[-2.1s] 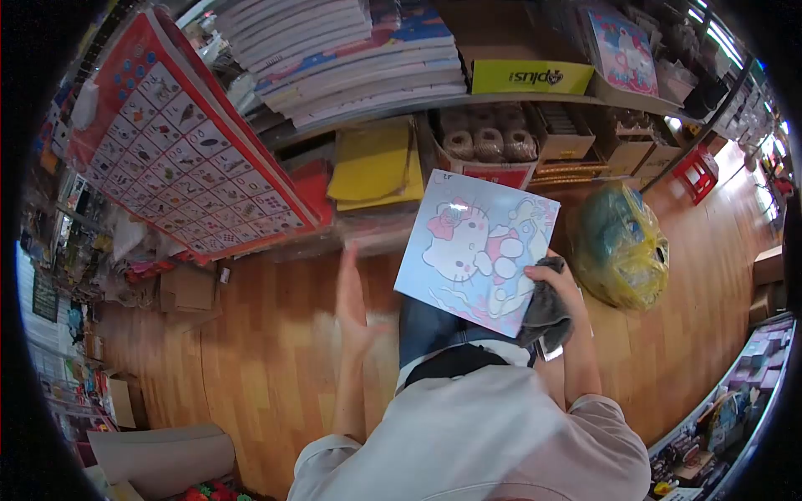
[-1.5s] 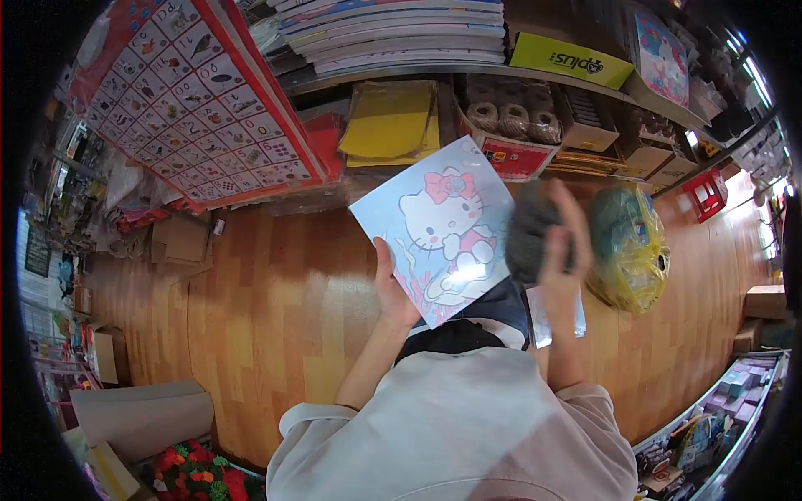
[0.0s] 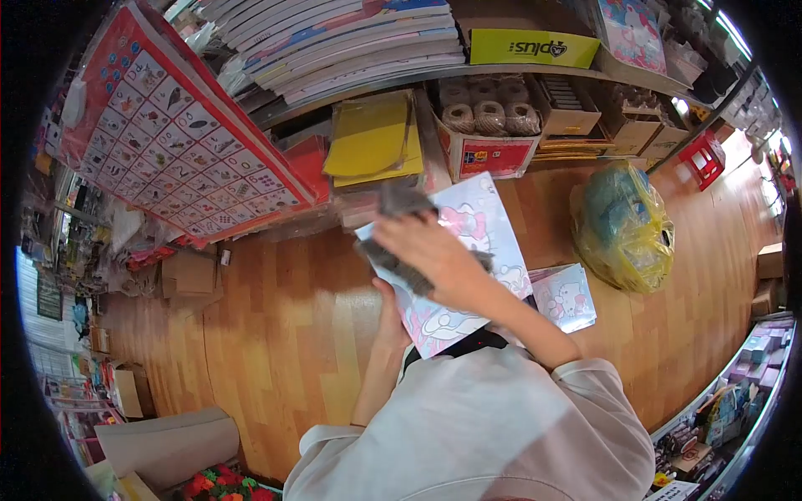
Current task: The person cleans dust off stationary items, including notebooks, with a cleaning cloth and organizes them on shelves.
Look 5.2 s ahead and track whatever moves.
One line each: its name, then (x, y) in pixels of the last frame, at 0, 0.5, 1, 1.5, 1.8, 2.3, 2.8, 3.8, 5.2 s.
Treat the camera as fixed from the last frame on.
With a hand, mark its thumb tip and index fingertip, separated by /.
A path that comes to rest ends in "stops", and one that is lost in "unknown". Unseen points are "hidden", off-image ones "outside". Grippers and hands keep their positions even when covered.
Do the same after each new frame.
dark gray cleaning cloth: (407, 238) (526, 271) (550, 223) (465, 203) (412, 269) (427, 245) (489, 261) hidden (541, 309)
light blue Hello Kitty canvas kit: (449, 263) (462, 224) (449, 248) (437, 246) (435, 230) (418, 237) (423, 228) (570, 298) (570, 298)
left hand: (373, 275)/(408, 252) (410, 268)/(395, 221) (356, 265)/(380, 229) (357, 271)/(385, 228) (345, 257)/(371, 221) (329, 264)/(355, 225) (373, 234)/(394, 213) (400, 247)/(412, 238) (448, 276)/(466, 263)
right hand: (415, 272)/(389, 224) (495, 284)/(505, 242) (528, 221)/(550, 193) (437, 240)/(437, 191) (405, 309)/(385, 258) (425, 285)/(407, 238) (477, 294)/(470, 261) (545, 342)/(544, 349) (568, 270)/(546, 231)

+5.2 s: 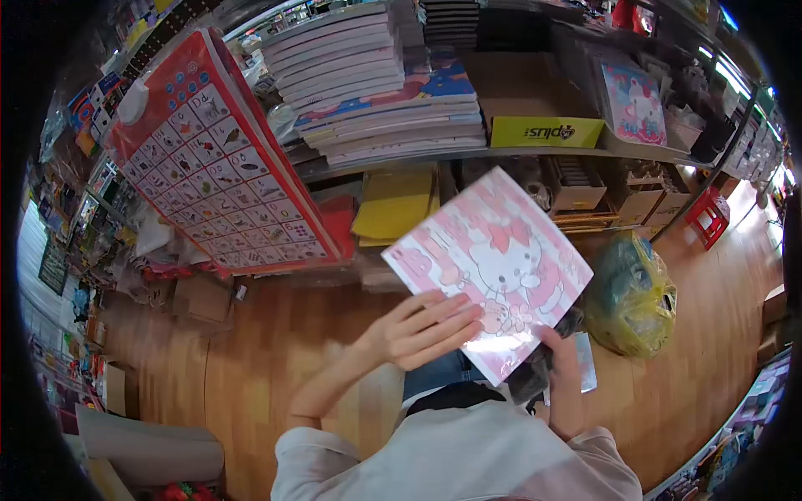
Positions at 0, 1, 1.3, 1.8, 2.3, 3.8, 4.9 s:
dark gray cleaning cloth: (536, 366) (458, 313) (486, 288) (446, 325) (459, 342) (457, 283) (563, 389)
pink striped Hello Kitty canvas kit: (491, 271) (471, 311) (476, 328) (508, 323) (475, 308) (488, 313) (549, 304)
left hand: (458, 331)/(473, 321) (412, 312)/(446, 299) (409, 316)/(440, 302) (404, 308)/(438, 297) (384, 307)/(406, 286) (427, 325)/(448, 319) (532, 329)/(530, 301)
right hand: (560, 331)/(545, 299) (433, 347)/(442, 298) (460, 314)/(468, 273) (431, 363)/(433, 318) (448, 379)/(447, 335) (443, 321)/(442, 272) (528, 361)/(544, 335)

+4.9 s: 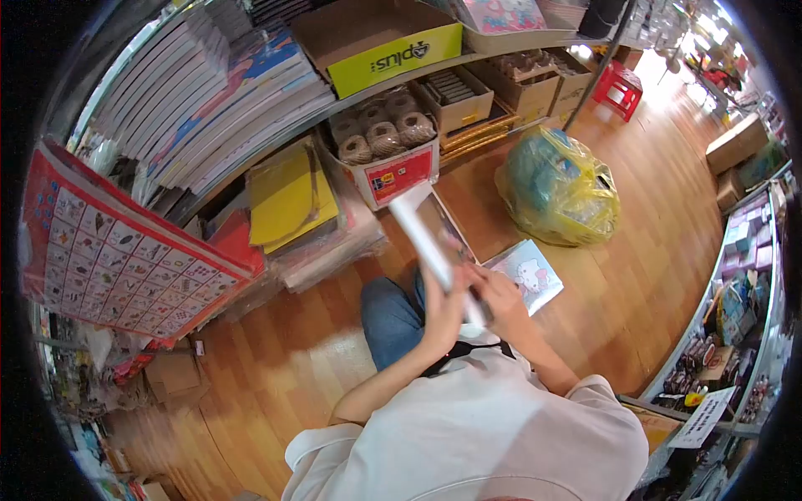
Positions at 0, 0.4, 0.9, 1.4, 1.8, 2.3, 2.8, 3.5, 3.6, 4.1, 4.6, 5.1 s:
dark gray cleaning cloth: (526, 311) (557, 319) (506, 311) (501, 301) (501, 301) (491, 285) (467, 308) (421, 274) (376, 297) (350, 313) (363, 263) (366, 246)
pink striped Hello Kitty canvas kit: (439, 253) (555, 265) (530, 275) (518, 283) stops
blue Kuromi rainbow canvas kit: hidden hidden hidden hidden hidden (158, 101) (386, 254) (348, 280) (356, 273) (342, 278) (362, 297) (356, 290)
left hand: (451, 273)/(441, 241) (374, 270)/(386, 252) (353, 297)/(366, 284) (173, 194)/(160, 172) (140, 74)/(123, 55) (151, 144)/(153, 115) (320, 310)/(311, 288) (303, 315)/(334, 277) (308, 314)/(341, 277) (294, 321)/(323, 289) (300, 324)/(342, 282) (291, 324)/(329, 283)
right hand: (471, 302)/(474, 269) (572, 294)/(567, 291) (518, 304)/(508, 302) (503, 286)/(497, 292) (502, 287)/(496, 290) (496, 251)/(482, 248) (455, 249)/(445, 241) (449, 293)/(426, 232) (383, 362)/(358, 301) (367, 357)/(326, 326) (366, 310)/(330, 270) (371, 284)/(344, 237)

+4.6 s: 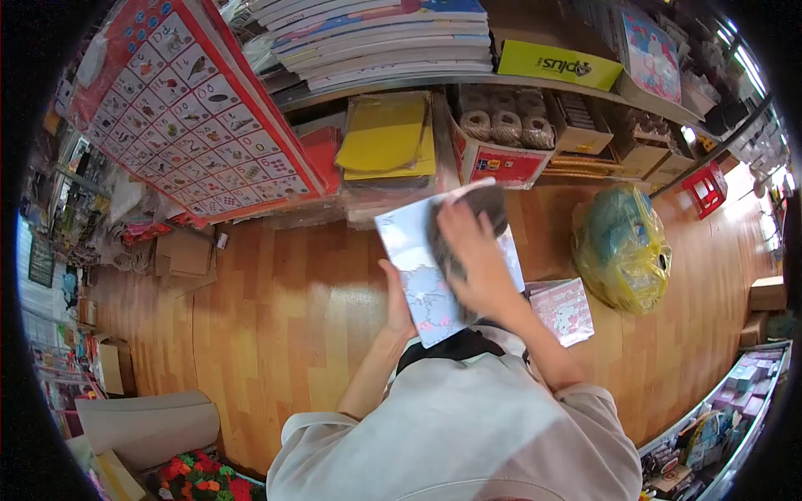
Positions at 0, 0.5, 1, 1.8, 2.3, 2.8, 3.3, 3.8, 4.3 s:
dark gray cleaning cloth: (467, 229) (478, 215) (430, 276) (534, 219) (500, 230) (453, 250) (436, 262) (417, 270) (479, 296)
blue Kuromi rainbow canvas kit: (449, 261) (447, 250) (418, 232) (452, 232) (437, 236) (466, 255) (453, 249) (423, 238) (427, 241)
left hand: (378, 259)/(430, 238) (371, 256)/(419, 233) (348, 245)/(386, 218) (383, 260)/(420, 236) (371, 255)/(404, 232) (402, 259)/(431, 243) (381, 257)/(416, 244) (347, 259)/(376, 241) (379, 251)/(412, 230)
right hand: (445, 275)/(435, 221) (462, 253)/(465, 197) (417, 320)/(410, 263) (515, 224)/(541, 195) (471, 251)/(487, 200) (424, 277)/(433, 221) (422, 298)/(400, 245) (417, 317)/(380, 271) (479, 312)/(482, 269)

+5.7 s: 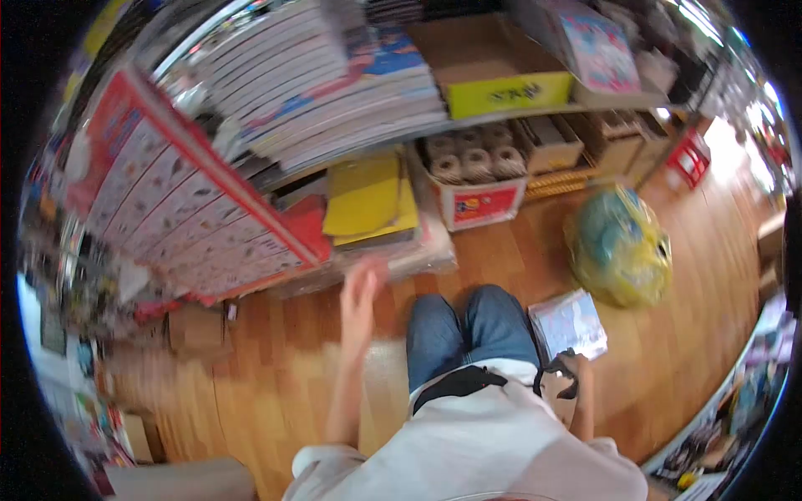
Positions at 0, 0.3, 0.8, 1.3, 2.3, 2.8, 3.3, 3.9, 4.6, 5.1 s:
dark gray cleaning cloth: (564, 367) (543, 338) (544, 337) (526, 330) (460, 307) (455, 298) (445, 270) (490, 294) (493, 271) (457, 270)
pink My Melody canvas kit: hidden hidden (283, 19) (454, 288) (454, 266) (463, 278) (470, 302) (448, 274) (458, 326) (458, 322)
left hand: (367, 275)/(371, 261) (252, 60)/(232, 36) (243, 57)/(251, 32) (420, 324)/(433, 312) (411, 313)/(417, 287) (423, 328)/(423, 304) (442, 345)/(431, 312) (461, 346)/(453, 306) (405, 330)/(434, 314) (403, 321)/(428, 304)
right hand: (556, 357)/(563, 365) (529, 325)/(545, 329) (541, 333)/(549, 333) (562, 271)/(509, 268) (451, 332)/(461, 281) (445, 318)/(435, 268) (440, 296)/(425, 245) (455, 302)/(458, 288) (457, 293)/(469, 248) (429, 308)/(423, 264)

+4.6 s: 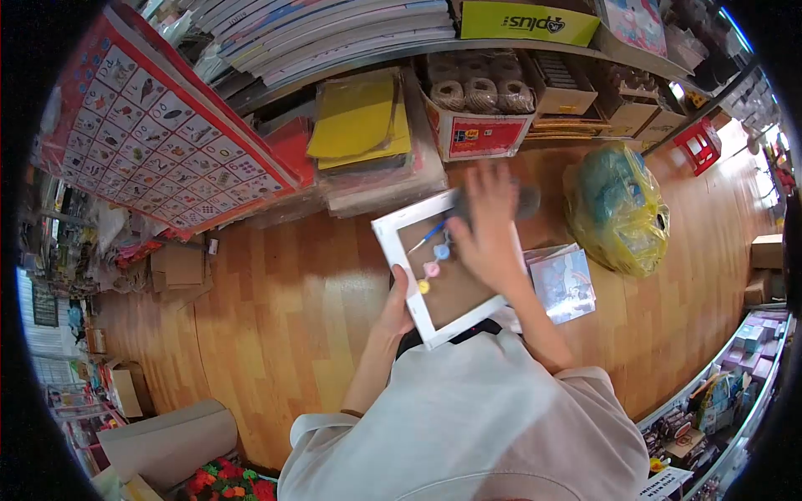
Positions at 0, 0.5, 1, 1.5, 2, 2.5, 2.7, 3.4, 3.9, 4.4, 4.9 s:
dark gray cleaning cloth: (495, 204) (455, 198) (438, 209) (487, 226) (522, 212) (523, 220) (476, 249) (548, 326) (562, 323) (534, 313) (527, 314)
pink My Melody canvas kit: (449, 263) (450, 259) (456, 253) (407, 211) (417, 204) (428, 206) (442, 199) (573, 272) (595, 285) (569, 289) (563, 288)
left hand: (390, 263)/(423, 247) (388, 253)/(417, 235) (381, 250)/(409, 233) (342, 232)/(372, 208) (342, 228)/(379, 200) (359, 221)/(396, 197) (384, 221)/(412, 201) (562, 309)/(586, 277) (508, 261)/(508, 230) (459, 282)/(459, 264) (456, 281)/(457, 263)
right hand: (451, 225)/(471, 174) (419, 239)/(416, 188) (430, 256)/(415, 214) (442, 267)/(432, 229) (466, 246)/(468, 207) (475, 245)/(480, 203) (433, 280)/(441, 230) (581, 286)/(572, 272) (593, 307)/(581, 302) (559, 311)/(543, 303) (551, 313)/(532, 305)

